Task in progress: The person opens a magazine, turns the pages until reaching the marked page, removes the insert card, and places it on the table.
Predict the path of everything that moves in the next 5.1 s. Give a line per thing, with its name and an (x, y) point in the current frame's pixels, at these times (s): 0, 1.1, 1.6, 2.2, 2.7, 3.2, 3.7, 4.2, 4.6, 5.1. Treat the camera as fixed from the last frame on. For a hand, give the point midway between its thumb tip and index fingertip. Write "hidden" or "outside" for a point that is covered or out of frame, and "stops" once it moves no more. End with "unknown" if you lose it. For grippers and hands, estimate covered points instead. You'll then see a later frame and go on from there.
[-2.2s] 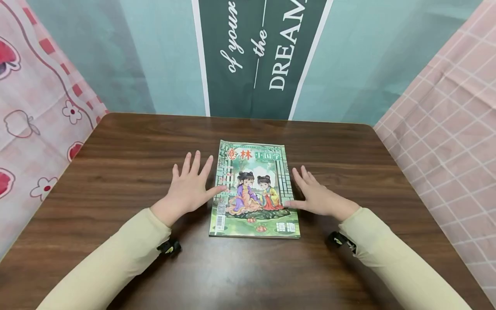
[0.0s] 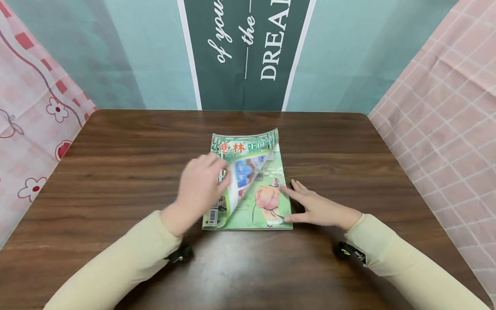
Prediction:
illustrated magazine with green cover: (247, 180) (216, 178) stops
left hand: (231, 172) (138, 219) (173, 188) (275, 181) (283, 184) (259, 176) (219, 173) (171, 180) (152, 189) (139, 200)
right hand: (288, 202) (289, 206) (290, 195) (288, 194) (288, 194) (293, 191) (290, 206) (291, 207) unknown

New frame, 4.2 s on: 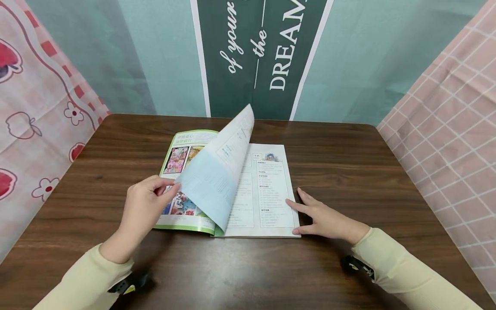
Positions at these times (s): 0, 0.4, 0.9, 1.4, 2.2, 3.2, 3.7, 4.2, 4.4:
left hand: (180, 188) (161, 196) (149, 206) (147, 220) (206, 198) (295, 201) (277, 192) (210, 186) (182, 190)

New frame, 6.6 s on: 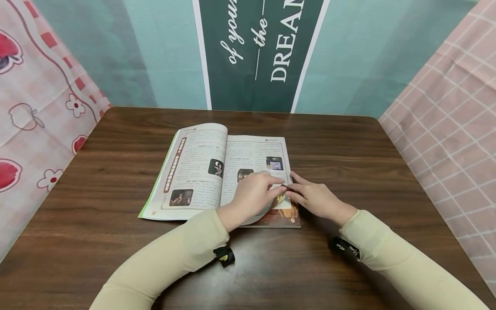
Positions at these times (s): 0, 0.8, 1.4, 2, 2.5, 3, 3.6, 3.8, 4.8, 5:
left hand: (291, 187) (263, 178) (214, 172) (168, 180) (152, 194) (150, 206) (194, 189) (229, 188) (300, 192) (293, 189)
right hand: (292, 191) (295, 193) (294, 205) (293, 208) (294, 210) (294, 203) (297, 196) (297, 194) (296, 192) (294, 190)

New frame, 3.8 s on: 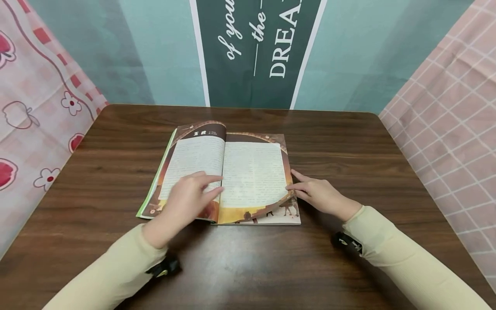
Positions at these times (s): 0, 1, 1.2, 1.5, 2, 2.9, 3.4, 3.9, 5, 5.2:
left hand: (228, 186) (300, 190) (292, 187) (276, 178) (238, 170) (159, 190) (149, 206) (150, 205) (275, 187) (286, 184)
right hand: (297, 192) (295, 190) (293, 188) (298, 186) (297, 190) (295, 201) (295, 203) (293, 201) (295, 191) (297, 192)

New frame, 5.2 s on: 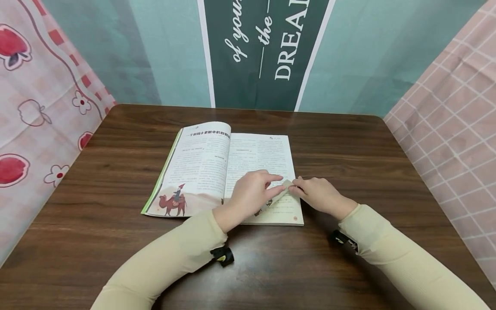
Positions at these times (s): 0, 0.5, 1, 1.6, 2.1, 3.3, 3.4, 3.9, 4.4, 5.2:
left hand: (290, 185) (293, 185) (276, 181) (247, 181) (220, 174) (157, 208) (157, 211) (169, 200) (229, 193) (296, 186)
right hand: (300, 193) (299, 193) (301, 183) (298, 198) (298, 203) (297, 206) (298, 206) (297, 201) (299, 193) (297, 191)

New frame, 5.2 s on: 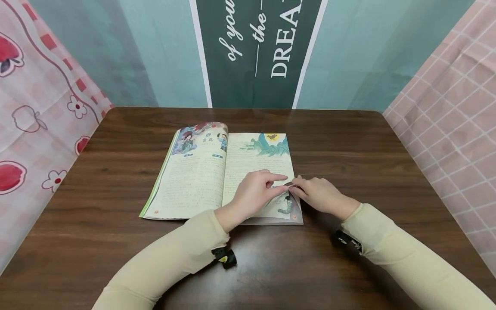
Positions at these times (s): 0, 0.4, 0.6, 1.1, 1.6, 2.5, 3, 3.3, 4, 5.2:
left hand: (293, 186) (296, 187) (286, 181) (224, 170) (176, 186) (160, 201) (189, 194) (240, 186) (297, 189) (244, 175)
right hand: (295, 190) (296, 190) (299, 181) (298, 195) (297, 202) (296, 204) (299, 195) stops

